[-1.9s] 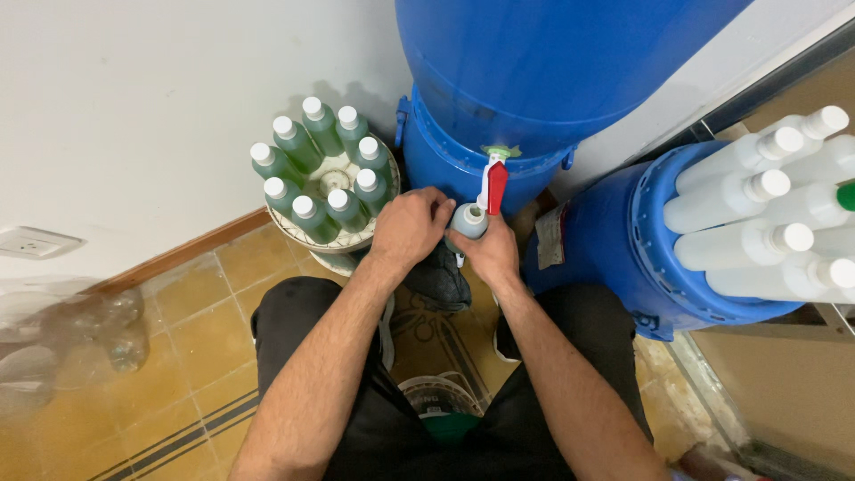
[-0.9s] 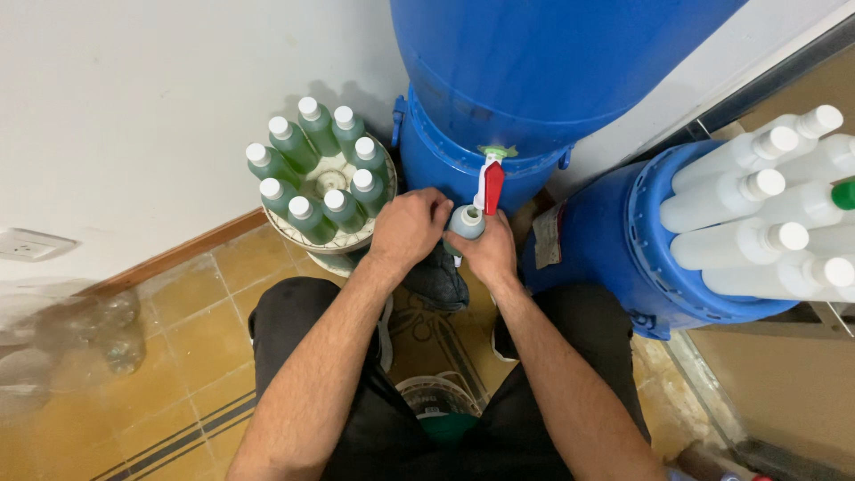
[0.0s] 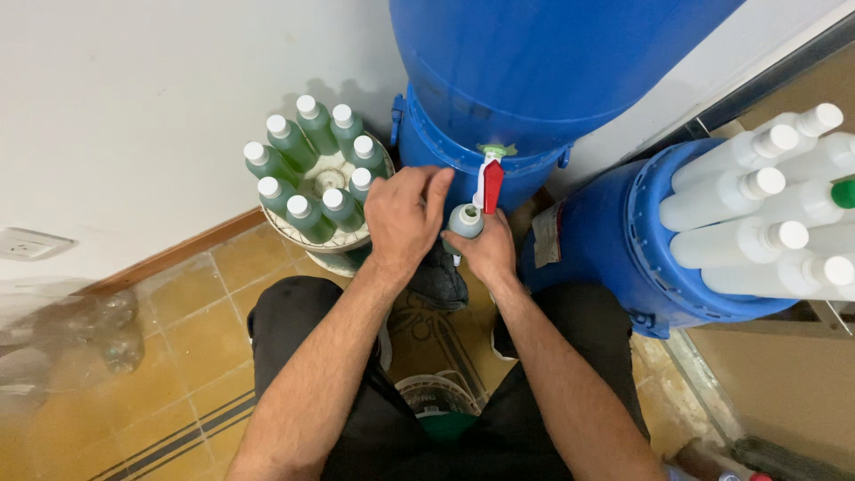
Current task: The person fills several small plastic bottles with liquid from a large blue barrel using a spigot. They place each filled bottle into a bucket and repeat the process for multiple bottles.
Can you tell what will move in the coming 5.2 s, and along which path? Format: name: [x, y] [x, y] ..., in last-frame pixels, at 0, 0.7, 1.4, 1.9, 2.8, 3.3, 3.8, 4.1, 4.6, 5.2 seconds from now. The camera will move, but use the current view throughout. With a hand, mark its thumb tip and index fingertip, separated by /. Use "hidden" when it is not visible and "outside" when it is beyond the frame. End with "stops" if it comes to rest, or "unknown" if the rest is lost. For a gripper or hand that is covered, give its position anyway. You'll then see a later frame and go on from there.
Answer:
red spigot handle: [492, 186] [487, 186] [484, 182] [483, 180] [478, 170] [482, 174] [484, 178] [481, 178] stops
left hand: [452, 172]/[441, 178] [490, 205]/[489, 169] [483, 206]/[492, 166] [480, 201]/[492, 165] [473, 168]/[484, 150] [488, 191]/[466, 167] [490, 191]/[458, 190] [479, 197]/[471, 180] [475, 187]/[474, 170] [465, 173]/[461, 167]

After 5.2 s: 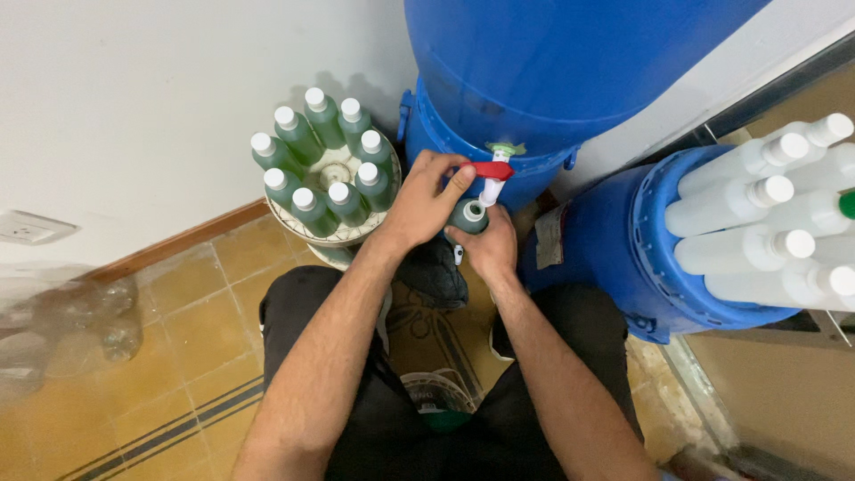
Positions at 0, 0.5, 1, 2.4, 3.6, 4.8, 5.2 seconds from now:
small plastic bottle: [468, 218] hidden hidden [462, 225] [448, 223] [330, 155] [335, 169]
white bottle cap: hidden [468, 218] [464, 214] [466, 209] [430, 197] [313, 127] [318, 146]
left hand: [472, 169]/[468, 163] [485, 229]/[483, 181] [481, 229]/[475, 192] [473, 224]/[466, 186] [455, 194]/[445, 167] [341, 136]/[314, 126] [336, 154]/[318, 149]
right hand: [448, 229]/[477, 205] [443, 230]/[457, 205] [448, 232]/[457, 205] [460, 226]/[466, 199] [422, 246]/[441, 214] [441, 231]/[447, 227] [441, 235]/[445, 229]

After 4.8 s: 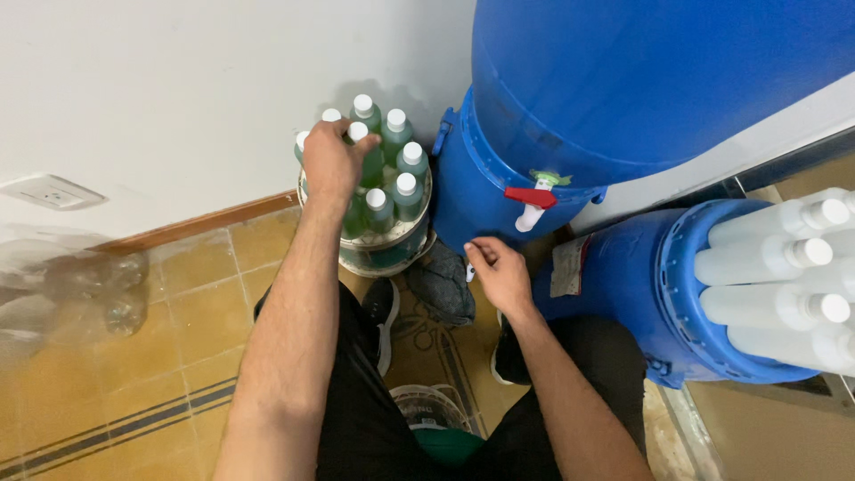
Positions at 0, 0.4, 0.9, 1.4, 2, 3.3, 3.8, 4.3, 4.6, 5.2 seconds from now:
small plastic bottle: [791, 342] [791, 342] [791, 342] [791, 342] [791, 342] [810, 370] [522, 311] [483, 296] [478, 316] [474, 278]
white bottle cap: [358, 131] [357, 150] [360, 142] [358, 146] stops
white bottle cap: outside outside outside outside outside outside [566, 292] [488, 260] [481, 278] [469, 250]
left hand: [382, 143]/[357, 131] [372, 159]/[356, 152] [372, 145]/[354, 138] [395, 132]/[386, 124] [488, 266]/[490, 252] [488, 265]/[489, 257] [552, 345]/[551, 275] [501, 262]/[484, 271] [517, 281]/[507, 299] [507, 249]/[480, 218]
right hand: [467, 247]/[472, 244] [467, 252]/[470, 246] [466, 252]/[470, 246] [474, 252]/[477, 246] [738, 306]/[753, 302] outside [551, 297]/[567, 284] [474, 323]/[481, 268] [465, 344]/[461, 332] [449, 301]/[476, 265]

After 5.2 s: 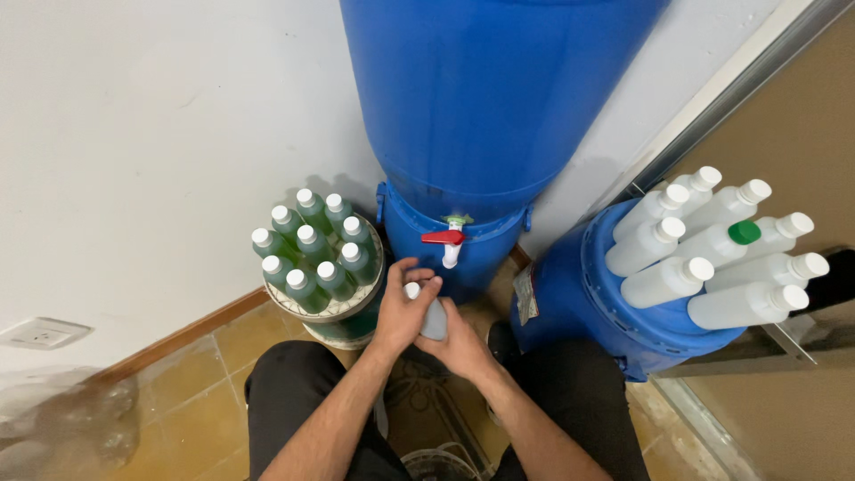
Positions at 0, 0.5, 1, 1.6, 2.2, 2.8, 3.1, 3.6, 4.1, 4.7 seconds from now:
small plastic bottle: [430, 317] [438, 296] [447, 280] stops
white bottle cap: [412, 290] [401, 262] hidden hidden hidden hidden [406, 267] [419, 263] [432, 260] [426, 262]
left hand: [442, 281]/[418, 262] [410, 261]/[404, 241] [463, 252]/[432, 238] [466, 246]/[441, 266] [459, 250]/[437, 271] [433, 241]/[434, 271] [427, 246]/[425, 246] [462, 253]/[447, 225] [458, 260]/[447, 228] [461, 257]/[447, 246]
right hand: [408, 341]/[428, 304] [427, 311]/[448, 287] [420, 294]/[445, 273] [431, 283]/[448, 269] [428, 286]/[448, 268] [429, 288]/[451, 263] stops

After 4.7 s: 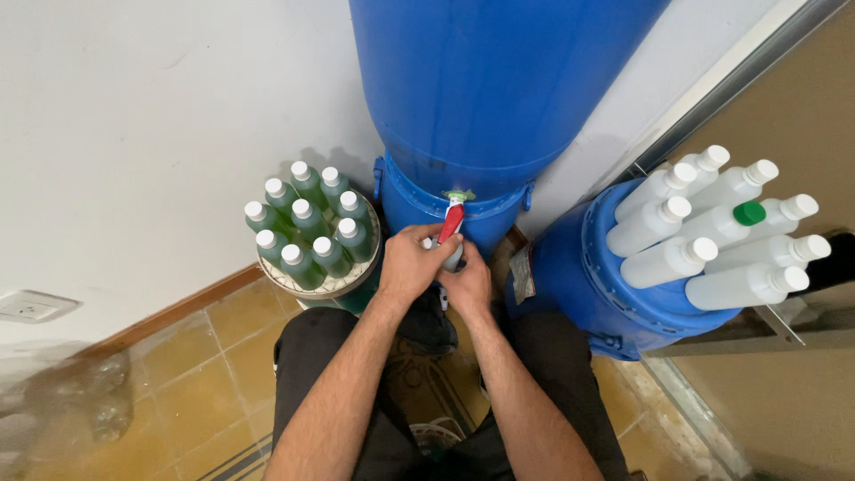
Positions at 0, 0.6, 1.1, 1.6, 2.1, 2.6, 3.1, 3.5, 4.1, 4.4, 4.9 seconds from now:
left hand: [463, 239]/[449, 227] [463, 240]/[448, 235] [461, 240]/[449, 234] [455, 238]/[447, 234] [444, 236]/[442, 241] [444, 234]/[436, 253] [442, 233]/[440, 248] stops

